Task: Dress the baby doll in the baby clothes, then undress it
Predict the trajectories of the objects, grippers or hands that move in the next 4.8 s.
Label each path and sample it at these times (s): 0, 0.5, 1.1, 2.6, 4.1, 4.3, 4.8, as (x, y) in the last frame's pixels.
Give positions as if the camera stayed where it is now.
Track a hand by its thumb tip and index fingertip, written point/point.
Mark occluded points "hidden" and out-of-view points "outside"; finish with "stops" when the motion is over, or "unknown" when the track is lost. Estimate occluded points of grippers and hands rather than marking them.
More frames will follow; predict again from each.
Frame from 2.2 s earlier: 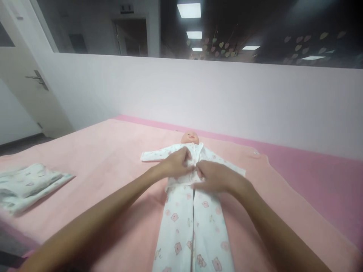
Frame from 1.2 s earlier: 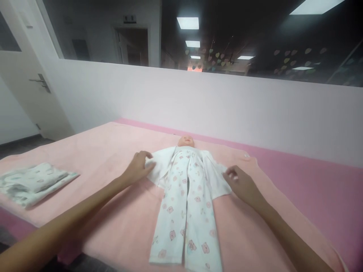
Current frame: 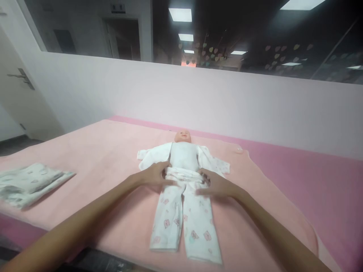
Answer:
white baby pants with pink print: (185, 206) (189, 220) (188, 229) outside hidden hidden hidden
left hand: (176, 184)/(170, 175) (179, 199)/(169, 184) (178, 231)/(168, 206) outside/(163, 266) (244, 111)/(206, 118) (253, 93)/(212, 117) unknown
right hand: (196, 193)/(201, 183) (196, 213)/(201, 192) (200, 234)/(205, 204) outside unknown

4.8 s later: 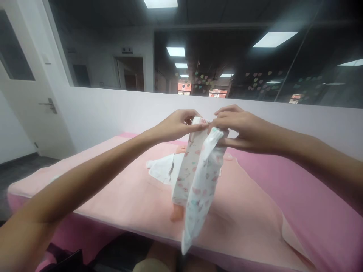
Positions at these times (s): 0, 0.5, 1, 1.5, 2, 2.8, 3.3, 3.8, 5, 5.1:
white baby pants with pink print: (199, 174) (204, 158) (198, 162) (191, 173) (172, 185) (119, 172) (111, 169) (106, 167) (104, 164) (104, 164)
white baby shirt with pink print: (163, 168) (163, 168) (163, 168) (163, 168) (163, 168) (163, 168) (163, 168) (163, 168) (170, 165) (170, 166)
baby doll: (177, 168) (177, 168) (177, 168) (177, 168) (177, 168) (177, 168) (177, 168) (177, 168) (168, 151) (170, 153)
left hand: (210, 127)/(203, 128) (212, 119)/(210, 120) (194, 154)/(190, 143) (155, 184)/(160, 181) (165, 166)/(168, 171) (124, 157)/(126, 156) unknown

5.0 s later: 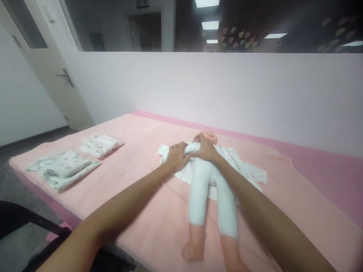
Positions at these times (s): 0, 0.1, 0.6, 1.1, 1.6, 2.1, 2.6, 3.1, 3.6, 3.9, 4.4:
white baby shirt with pink print: (190, 168) (189, 168) (196, 169) (198, 170) (190, 171) (190, 171) (216, 177) (210, 178) (225, 176) (221, 175) (229, 177)
baby doll: (209, 168) (211, 167) (222, 168) (223, 170) (209, 168) (217, 167) (213, 165) (211, 163) (211, 163) (209, 164) (213, 165)
left hand: (187, 155)/(187, 148) (186, 154)/(186, 149) (186, 150)/(183, 151) (184, 154)/(184, 153) (182, 146)/(170, 132) (220, 161)/(225, 154) (230, 164)/(230, 163) (225, 160)/(226, 154) (221, 152)/(222, 146) (216, 148)/(216, 141) (229, 156)/(229, 144)
right hand: (191, 154)/(195, 140) (196, 151)/(201, 139) (214, 149)/(219, 137) (221, 148)/(231, 137) (196, 149)/(201, 138) (226, 165)/(223, 156) (230, 165)/(226, 158) (233, 166)/(232, 158) (236, 168)/(239, 166) (237, 170)/(238, 166) (241, 159)/(247, 150)

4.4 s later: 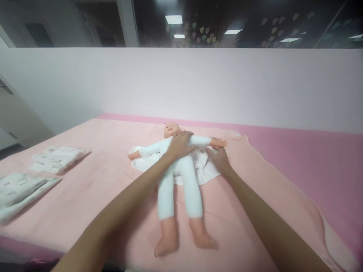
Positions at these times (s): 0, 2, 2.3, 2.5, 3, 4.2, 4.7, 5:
white baby shirt with pink print: (199, 165) (176, 161) (176, 161) (176, 161) (176, 161) (179, 205) (183, 205) (179, 201)
baby doll: (177, 157) (331, 179) (322, 180) stops
left hand: (195, 146)/(194, 136) (298, 169)/(279, 156) (288, 167)/(271, 157) (273, 169)/(266, 161) (158, 187)/(164, 180) (112, 216)/(112, 205) (146, 214)/(145, 217) (154, 233)/(157, 221)
right hand: (205, 147)/(210, 138) (350, 156)/outside (338, 161)/(358, 164) unknown

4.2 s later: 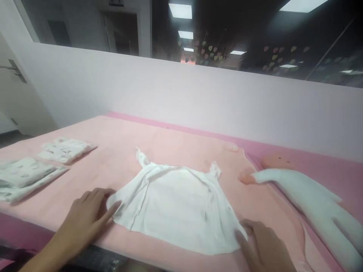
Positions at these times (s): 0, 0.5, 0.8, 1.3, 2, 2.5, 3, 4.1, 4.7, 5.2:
white baby shirt with pink print: (176, 206) (181, 205) (178, 201) (175, 200) (175, 200) (175, 202) (176, 204) (174, 200) (175, 201) (179, 198)
left hand: (117, 205)/(117, 196) (149, 206)/(148, 208) (157, 222)/(159, 213) (144, 156)/(140, 153) (133, 158)/(128, 157) (172, 169)/(178, 168) (172, 168)/(174, 167) (186, 183)/(191, 176) (184, 179)/(190, 171) (165, 219)/(174, 191)
right hand: (237, 235)/(241, 229) (218, 214)/(223, 222) (198, 230)/(195, 211) (216, 172)/(217, 164) (234, 180)/(236, 175) (189, 176)/(190, 176) (188, 178)/(183, 174) (181, 232)/(186, 230) (176, 202)/(178, 206) (197, 265)/(186, 227)

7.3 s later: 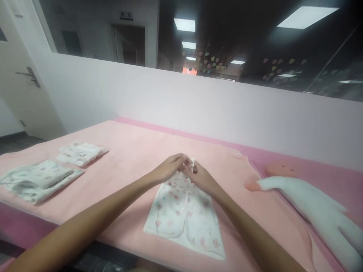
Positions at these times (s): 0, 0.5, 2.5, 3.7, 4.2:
white baby shirt with pink print: (184, 210) (189, 207) (172, 205) (171, 200) (173, 203)
left hand: (187, 157)/(189, 165) (199, 196)/(191, 197) (181, 170)/(177, 178) (179, 174)/(175, 168) (188, 192)/(195, 181)
right hand: (182, 171)/(186, 170) (200, 178)/(202, 176) (176, 179)/(177, 182) (167, 229)/(167, 231) (182, 239)/(170, 221)

